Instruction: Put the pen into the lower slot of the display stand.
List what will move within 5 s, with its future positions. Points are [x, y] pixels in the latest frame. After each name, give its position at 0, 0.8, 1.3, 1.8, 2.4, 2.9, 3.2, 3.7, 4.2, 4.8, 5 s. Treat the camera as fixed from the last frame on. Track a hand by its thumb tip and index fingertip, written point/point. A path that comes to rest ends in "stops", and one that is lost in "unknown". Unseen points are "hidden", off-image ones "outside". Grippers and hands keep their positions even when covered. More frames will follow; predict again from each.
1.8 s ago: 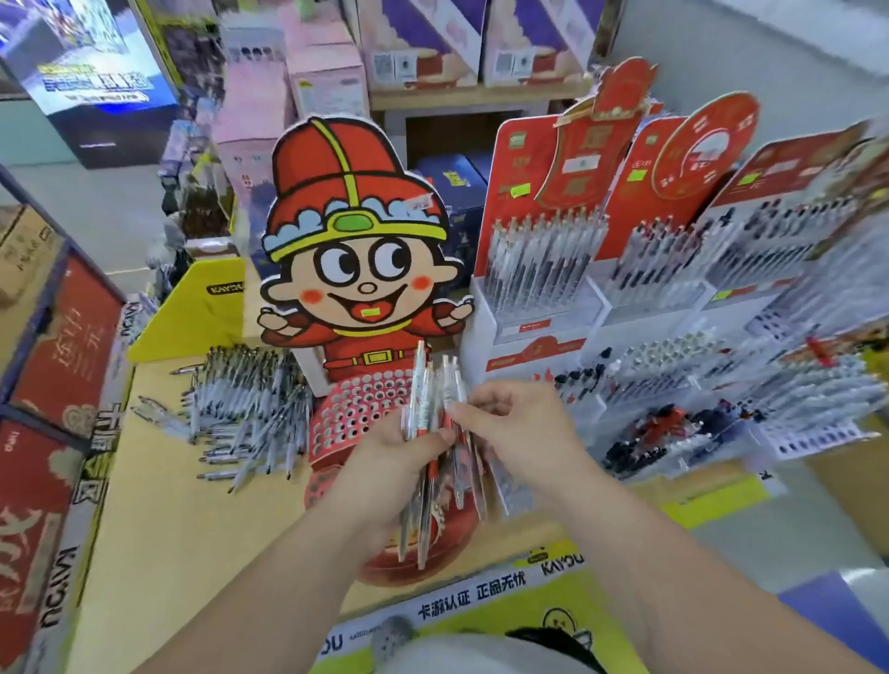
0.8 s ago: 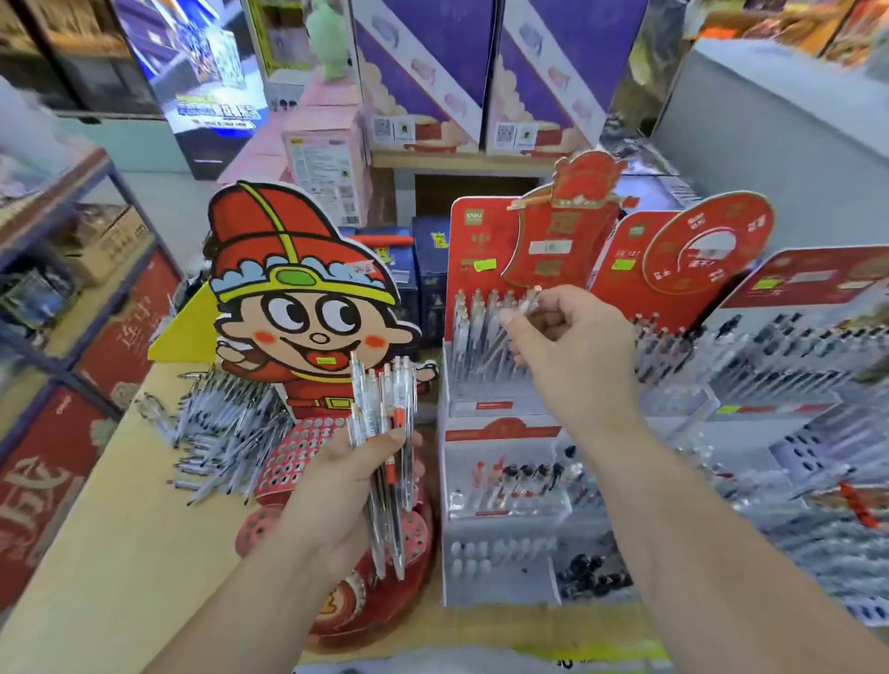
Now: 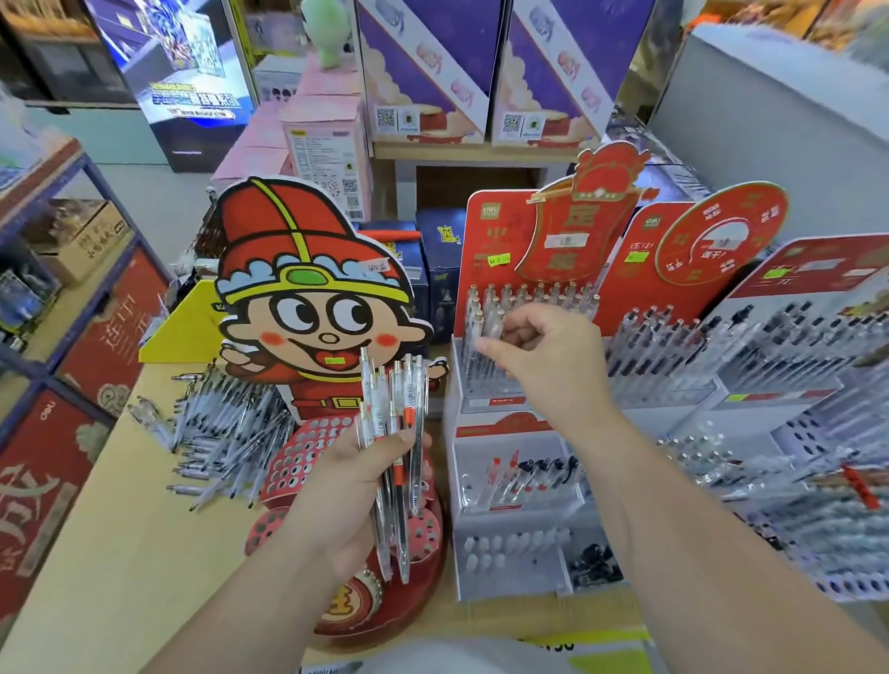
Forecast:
bunch of white gel pens: [393, 459] [383, 444] [382, 451] [401, 454] [440, 457] [406, 451] [407, 454] [409, 452] [428, 455] [477, 459] [448, 456]
white gel pen: hidden hidden hidden hidden [477, 430] [558, 325] [525, 329] [504, 352] hidden hidden hidden
white gel pen: hidden hidden hidden hidden hidden hidden hidden hidden [455, 416] [520, 420] [558, 354]
left hand: [416, 433]/[428, 434] [404, 417]/[418, 411] [406, 422]/[419, 418] [424, 428]/[434, 420] [471, 442]/[479, 422] [433, 421]/[437, 404] [433, 426]/[435, 407] [434, 424]/[436, 405] [457, 438]/[461, 418] [525, 448]/[520, 427] [479, 429]/[485, 411]
right hand: [476, 334]/[498, 339] [477, 329]/[488, 337] [488, 320]/[503, 354] [489, 334]/[503, 359] [489, 380]/[487, 384] [585, 295]/[588, 304] [543, 301]/[544, 319] [512, 329]/[518, 345] [509, 350]/[511, 365] [538, 373]/[539, 376] [591, 323]/[598, 328]

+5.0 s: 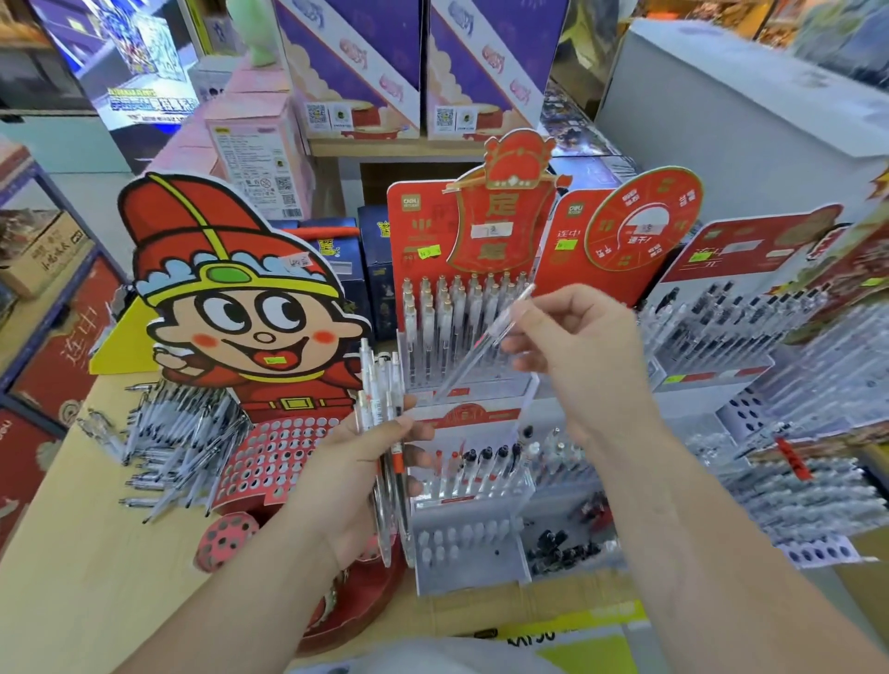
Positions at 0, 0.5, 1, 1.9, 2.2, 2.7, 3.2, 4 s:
bunch of white gel pens: [385, 449] [369, 456] [368, 450] [432, 450] [433, 447] [408, 452] [392, 453] [388, 453]
white gel pen: [485, 342] [472, 328] [454, 346] hidden hidden hidden hidden hidden
white gel pen: hidden hidden hidden [471, 404] [471, 401] [501, 316] [485, 313] [472, 342]
left hand: [414, 421]/[424, 402] [395, 427]/[407, 409] [396, 426]/[407, 405] [463, 433]/[466, 431] [469, 435]/[468, 430] [439, 426]/[447, 407] [421, 429]/[430, 409] [419, 428]/[427, 408]
right hand: [516, 310]/[521, 314] [482, 303]/[489, 319] [462, 317]/[470, 328] [491, 365]/[487, 375] [482, 367]/[487, 374] [517, 290]/[517, 294] [495, 280]/[499, 293] [479, 320]/[485, 335]

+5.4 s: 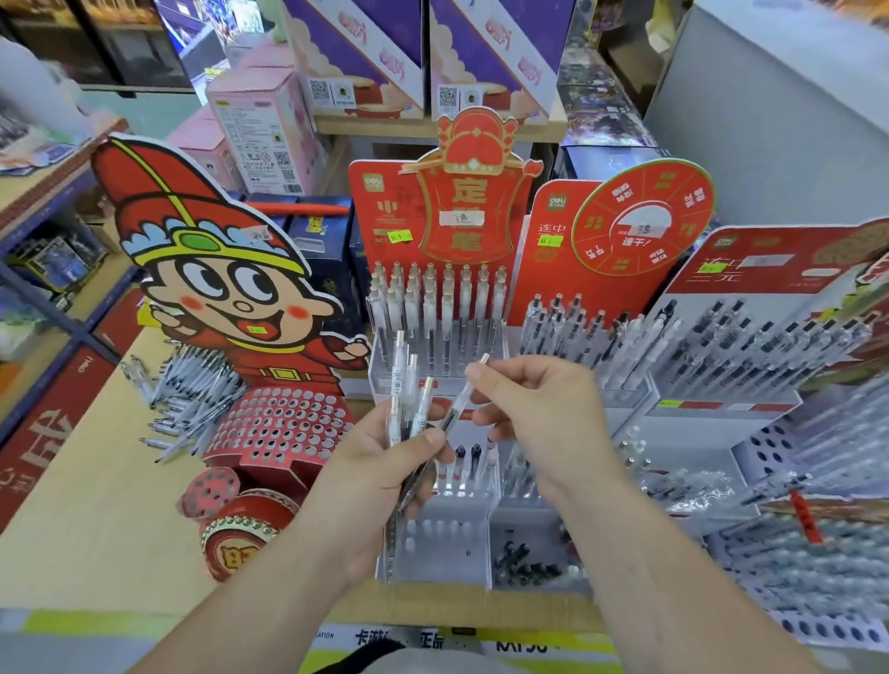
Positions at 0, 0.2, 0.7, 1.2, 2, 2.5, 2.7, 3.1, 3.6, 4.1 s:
bunch of white gel pens: [401, 445] [391, 435] [361, 439] [349, 432] [350, 438] [385, 423] [389, 428] [391, 418] [368, 420] [357, 426]
white gel pen: [447, 424] [443, 411] [502, 309] [473, 314] [460, 339] hidden hidden hidden hidden hidden
white gel pen: hidden hidden hidden hidden hidden [408, 420] [440, 395] [455, 382] [500, 313] [477, 329]
left hand: [439, 430]/[442, 416] [430, 421]/[431, 408] [395, 405]/[401, 408] [384, 400]/[392, 397] [381, 410]/[399, 403] [422, 405]/[430, 412] [423, 397]/[429, 412] [427, 404]/[426, 412] [391, 384]/[408, 401] [379, 392]/[400, 410]
right hand: [469, 368]/[475, 375] [468, 371]/[467, 376] [531, 282]/[528, 282] [484, 284]/[486, 282] [462, 304]/[470, 302] [417, 376]/[426, 393] [467, 349]/[460, 351] [473, 354]/[468, 354] [512, 282]/[520, 301] [475, 307]/[490, 295]

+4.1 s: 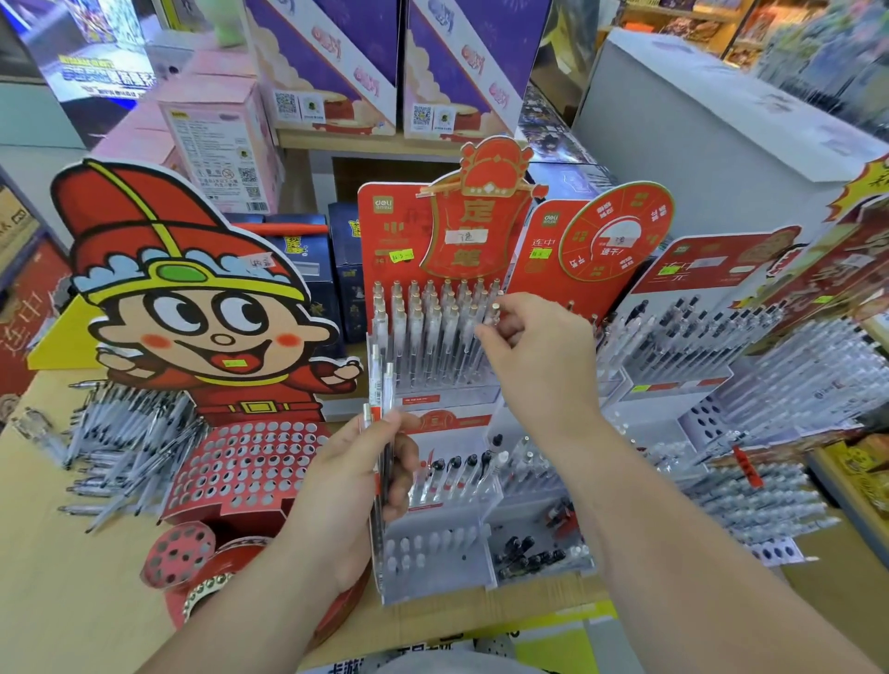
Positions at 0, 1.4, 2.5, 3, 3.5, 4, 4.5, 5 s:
white gel pen: hidden hidden [550, 315] [508, 321] [496, 334] [495, 340] hidden hidden
white gel pen: hidden hidden hidden hidden hidden hidden [417, 408] [392, 396]
white gel pen: hidden hidden hidden hidden hidden hidden [376, 488] [328, 496]
left hand: [399, 414]/[418, 428] [407, 422]/[434, 425] [409, 410]/[433, 420] [395, 415]/[419, 423] [390, 406]/[410, 411] [396, 407]/[414, 412] [422, 422]/[444, 432] [363, 411]/[386, 411]
right hand: [481, 320]/[491, 307] [474, 338]/[486, 327] [570, 290]/[575, 296] [522, 294]/[524, 310] [507, 313]/[515, 314] [509, 327]/[508, 320] [429, 374]/[435, 381] [413, 359]/[414, 359]

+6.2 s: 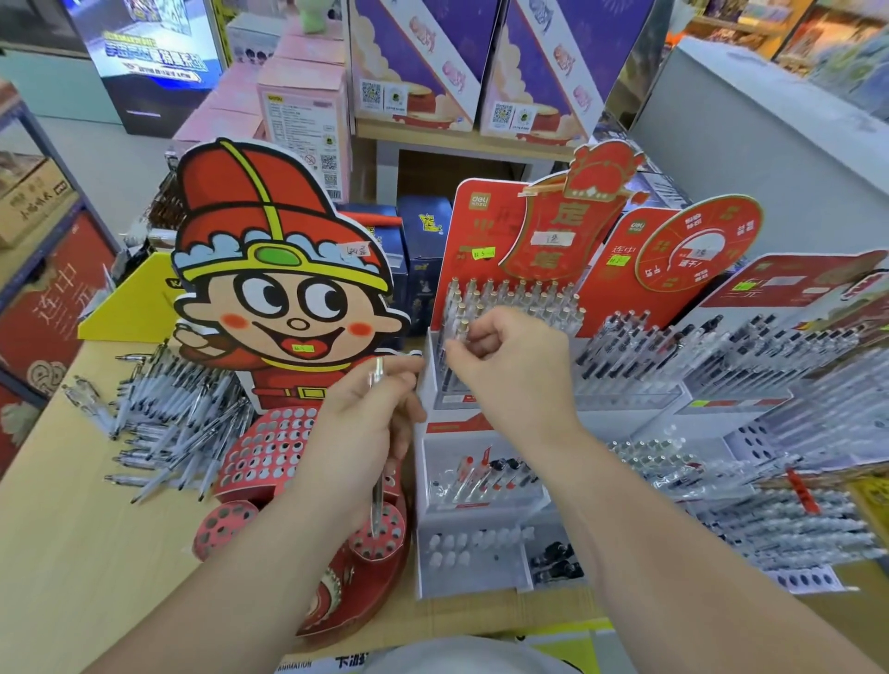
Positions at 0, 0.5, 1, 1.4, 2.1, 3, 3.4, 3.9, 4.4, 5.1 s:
white gel pen: [378, 447] [410, 391] [415, 381] [416, 385] [455, 428] [492, 346] [477, 354] [476, 356] hidden hidden
left hand: [402, 376]/[425, 361] [448, 341]/[455, 326] [451, 348]/[456, 329] [450, 358]/[462, 338] [439, 376]/[473, 357] [435, 385]/[434, 359] [437, 386]/[433, 360] [435, 389]/[436, 361] [316, 501]/[314, 485] [7, 496]/[4, 468]
right hand: [452, 339]/[463, 344] [489, 312]/[486, 298] [464, 301]/[461, 299] [469, 301]/[462, 294] [461, 405]/[474, 401] [504, 316]/[504, 305] [477, 328]/[479, 313] [486, 335]/[490, 318] [402, 460]/[408, 448] [88, 483]/[128, 470]

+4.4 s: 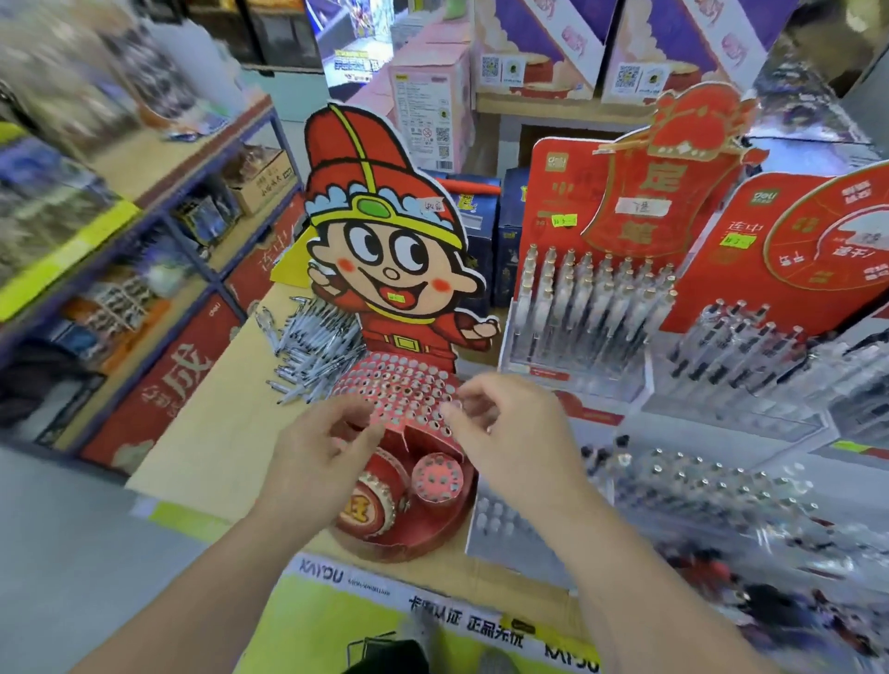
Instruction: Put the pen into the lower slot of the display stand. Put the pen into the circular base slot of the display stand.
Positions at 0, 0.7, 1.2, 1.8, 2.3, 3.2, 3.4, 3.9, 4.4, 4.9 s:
bunch of grey and black pens: [306, 331] [306, 331] [306, 331] [306, 331] [304, 316] [306, 325] [302, 320] [294, 321] [271, 329] [248, 345]
left hand: [375, 424]/[376, 410] [201, 368]/[204, 351] [207, 346]/[211, 330] [251, 334]/[249, 331] [283, 316]/[263, 313] [294, 309]/[298, 310] [293, 305]/[285, 307] [294, 310]/[286, 311] [274, 311]/[276, 314] [253, 330]/[265, 334]
right hand: [443, 404]/[454, 397] [241, 370]/[266, 369] [249, 358]/[274, 355] [271, 322]/[302, 327] [308, 313]/[342, 316] [320, 313]/[336, 314] [317, 311]/[322, 317] [300, 311]/[297, 323] [271, 317]/[275, 334] [245, 325]/[250, 342]

